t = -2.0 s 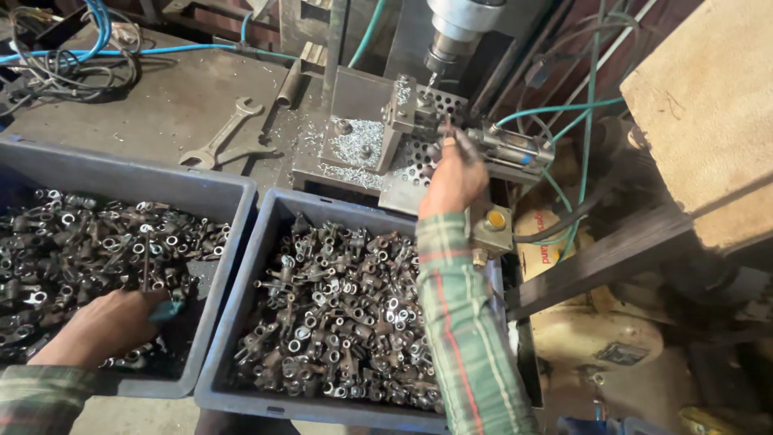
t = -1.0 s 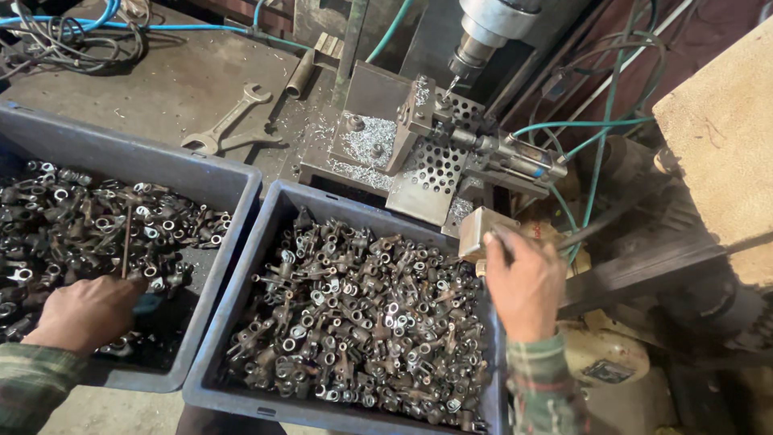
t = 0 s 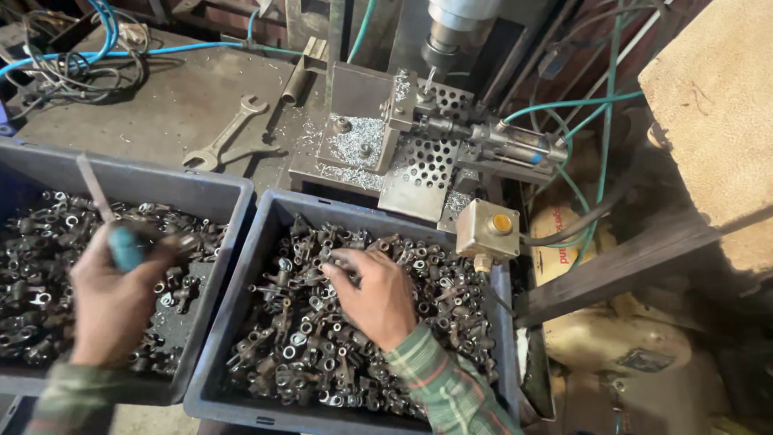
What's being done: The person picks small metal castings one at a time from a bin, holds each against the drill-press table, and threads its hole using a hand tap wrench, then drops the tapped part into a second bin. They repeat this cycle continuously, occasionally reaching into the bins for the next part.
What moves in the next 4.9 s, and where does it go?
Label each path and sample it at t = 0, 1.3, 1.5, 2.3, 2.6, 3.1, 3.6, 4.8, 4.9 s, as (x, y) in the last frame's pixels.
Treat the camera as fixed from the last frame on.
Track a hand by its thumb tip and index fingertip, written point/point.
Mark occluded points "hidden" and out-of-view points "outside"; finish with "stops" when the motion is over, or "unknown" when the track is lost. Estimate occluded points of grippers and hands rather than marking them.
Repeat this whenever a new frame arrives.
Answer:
blue-handled hand tool: (111, 222) (383, 127) (386, 132) (242, 164) (247, 167) (251, 169) (249, 172) (408, 115) (418, 120)
small metal casting: (184, 244) (392, 232) (396, 232) (381, 230) (376, 230) stops
left hand: (175, 247)/(166, 243) (394, 162)/(387, 116) (400, 170)/(402, 131) (262, 179)/(251, 160) (266, 182)/(254, 161) (268, 183)/(255, 167) (266, 184)/(257, 168) (408, 134)/(391, 127) (415, 137)/(397, 131)
right hand: (326, 267)/(334, 251) (404, 226)/(387, 224) (403, 226)/(389, 224) (380, 241)/(382, 229) (375, 248)/(379, 227) (375, 247)/(377, 230) (373, 248)/(375, 231) (368, 242)/(371, 228) (367, 240)/(371, 226)

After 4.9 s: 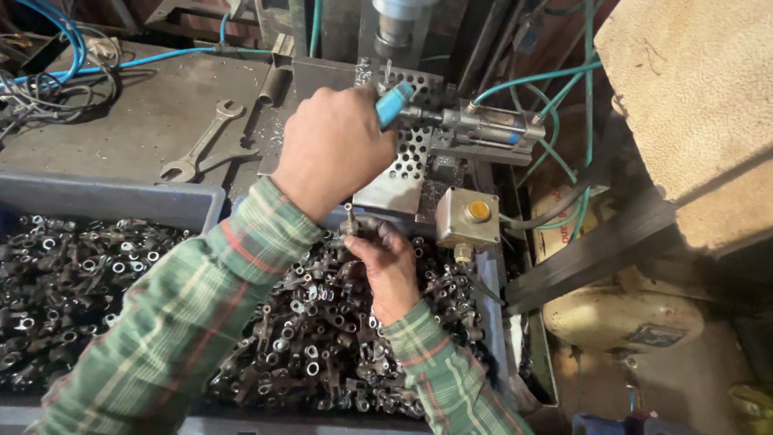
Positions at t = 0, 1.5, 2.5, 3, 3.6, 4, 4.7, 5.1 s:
blue-handled hand tool: (385, 110) (194, 317) (192, 326) (186, 325) (199, 324) (197, 325) (304, 197) (317, 213)
small metal casting: (349, 222) (411, 109) (387, 96) stops
small metal casting: hidden hidden hidden hidden hidden hidden (342, 218) (348, 246)
left hand: (383, 128)/(365, 122) (180, 335)/(189, 330) (184, 341)/(194, 339) (171, 347)/(176, 348) (192, 346)/(207, 337) (194, 347)/(202, 341) (336, 203)/(339, 203) (329, 236)/(329, 233)
right hand: (349, 237)/(353, 223) (426, 113)/(429, 107) (443, 224)/(490, 178) (428, 289)/(460, 258) (434, 298)/(437, 280) (433, 295)/(436, 277) (360, 235)/(357, 201) (341, 268)/(345, 248)

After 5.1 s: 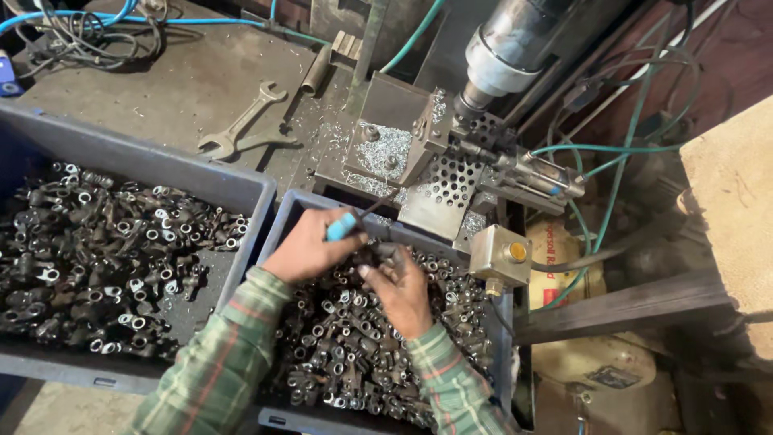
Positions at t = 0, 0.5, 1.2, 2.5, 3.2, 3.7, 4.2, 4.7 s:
blue-handled hand tool: (355, 217) (373, 248) (370, 249) (405, 154) (406, 118) (212, 224) (140, 268) (152, 265)
small metal casting: (376, 253) (388, 268) (387, 266) (352, 269) (398, 241) (455, 189) (455, 143) (458, 130)
left hand: (364, 242)/(362, 238) (382, 279)/(370, 260) (374, 280)/(366, 264) (415, 178)/(399, 176) (418, 142)/(406, 160) (245, 233)/(248, 208) (161, 280)/(139, 256) (171, 283)/(149, 260)
right hand: (364, 271)/(370, 253) (366, 283)/(363, 266) (353, 281)/(358, 267) (329, 276)/(337, 254) (371, 247)/(372, 233) (441, 190)/(450, 177) (454, 141)/(456, 141) (507, 239)/(517, 237)

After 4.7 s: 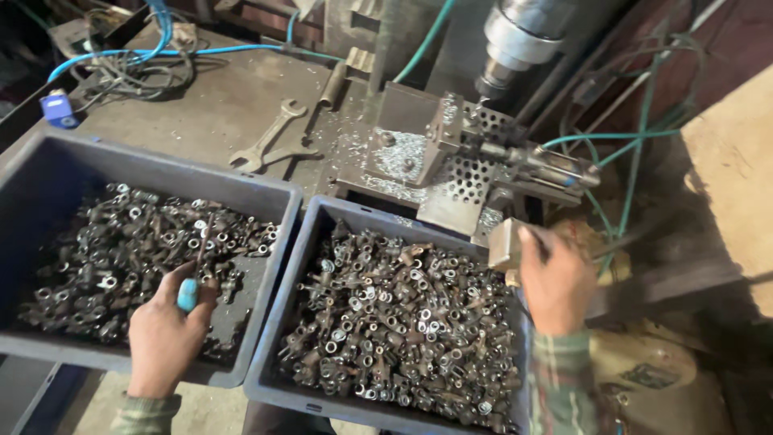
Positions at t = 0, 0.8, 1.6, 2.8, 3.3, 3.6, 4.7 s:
blue-handled hand tool: (194, 273) (166, 257) hidden (135, 196) (345, 232) (354, 251) (330, 257)
small metal casting: hidden hidden hidden (191, 220) (372, 258) (383, 285) (387, 280)
left hand: (211, 288)/(192, 268) (191, 269)/(177, 251) (147, 243)/(148, 242) (189, 224)/(162, 219) (354, 270)/(354, 258) (360, 285)/(358, 251) (337, 275)/(331, 250)
right hand: (526, 233)/(536, 231) (427, 277)/(439, 260) (415, 267)/(424, 250) (418, 284)/(427, 266) (412, 270)/(395, 254) (390, 296)/(381, 286) (395, 290)/(388, 281)

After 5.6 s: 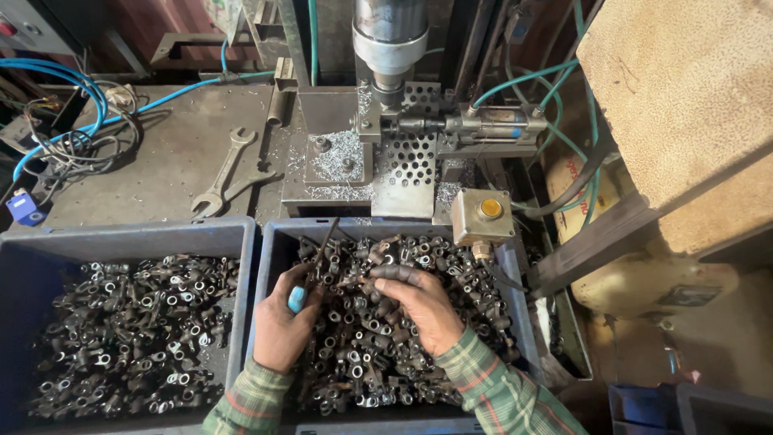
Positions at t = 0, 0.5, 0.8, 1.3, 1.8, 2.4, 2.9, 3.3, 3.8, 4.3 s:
blue-handled hand tool: (309, 274) (304, 234) (349, 151) (345, 123) (169, 290) (182, 335) (209, 338) (226, 354) (217, 366) (208, 367)
small metal casting: (367, 280) (370, 286) (372, 282) (372, 284) (383, 242) (407, 113) (386, 112) stops
left hand: (320, 290)/(308, 266) (317, 244)/(312, 226) (356, 160)/(345, 151) (357, 138)/(345, 139) (183, 302)/(174, 289) (192, 342)/(173, 339) (204, 351)/(200, 331) (219, 373)/(228, 362) (211, 365)/(214, 365) (196, 374)/(203, 371)
right hand: (381, 286)/(373, 280) (377, 286)/(369, 278) (376, 282)/(368, 277) (376, 282)/(369, 276) (398, 247)/(395, 230) (420, 117)/(421, 111) (486, 181)/(497, 174) (479, 215)/(503, 212) (457, 260)/(466, 237) (426, 284)/(425, 270)

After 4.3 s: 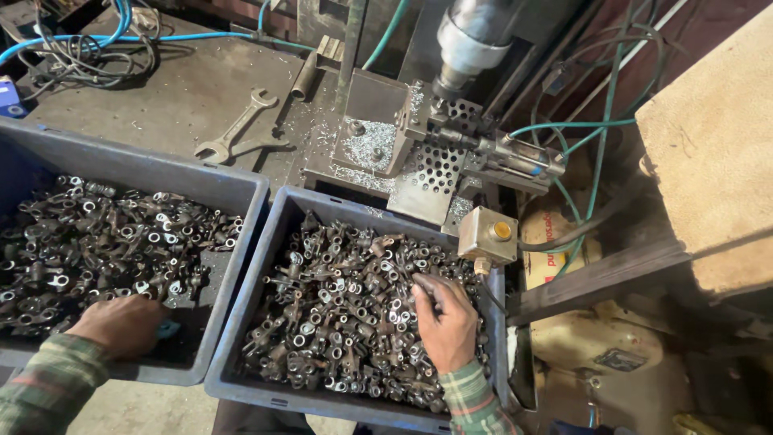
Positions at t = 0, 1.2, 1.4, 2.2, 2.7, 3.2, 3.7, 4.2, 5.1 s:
blue-handled hand tool: (163, 323) (179, 218) (256, 222) (333, 244) (334, 249) (335, 250) (330, 249) (372, 182) (352, 150)
small metal casting: hidden (222, 216) (309, 224) (362, 272) (358, 273) (360, 276) (362, 272) (366, 270) (388, 252)
left hand: (149, 327)/(156, 326) (218, 232)/(208, 222) (293, 226)/(281, 216) (349, 278)/(350, 258) (349, 281)/(352, 259) (349, 282)/(351, 264) (343, 272)/(336, 236) (389, 186)/(381, 170) (365, 168)/(357, 163)
right hand: (418, 289)/(420, 275) (417, 285)/(419, 272) (401, 282)/(404, 260) (366, 288)/(373, 256) (360, 290)/(367, 261) (357, 293)/(364, 261) (360, 289)/(366, 259) (359, 286)/(365, 257) (384, 268)/(396, 240)

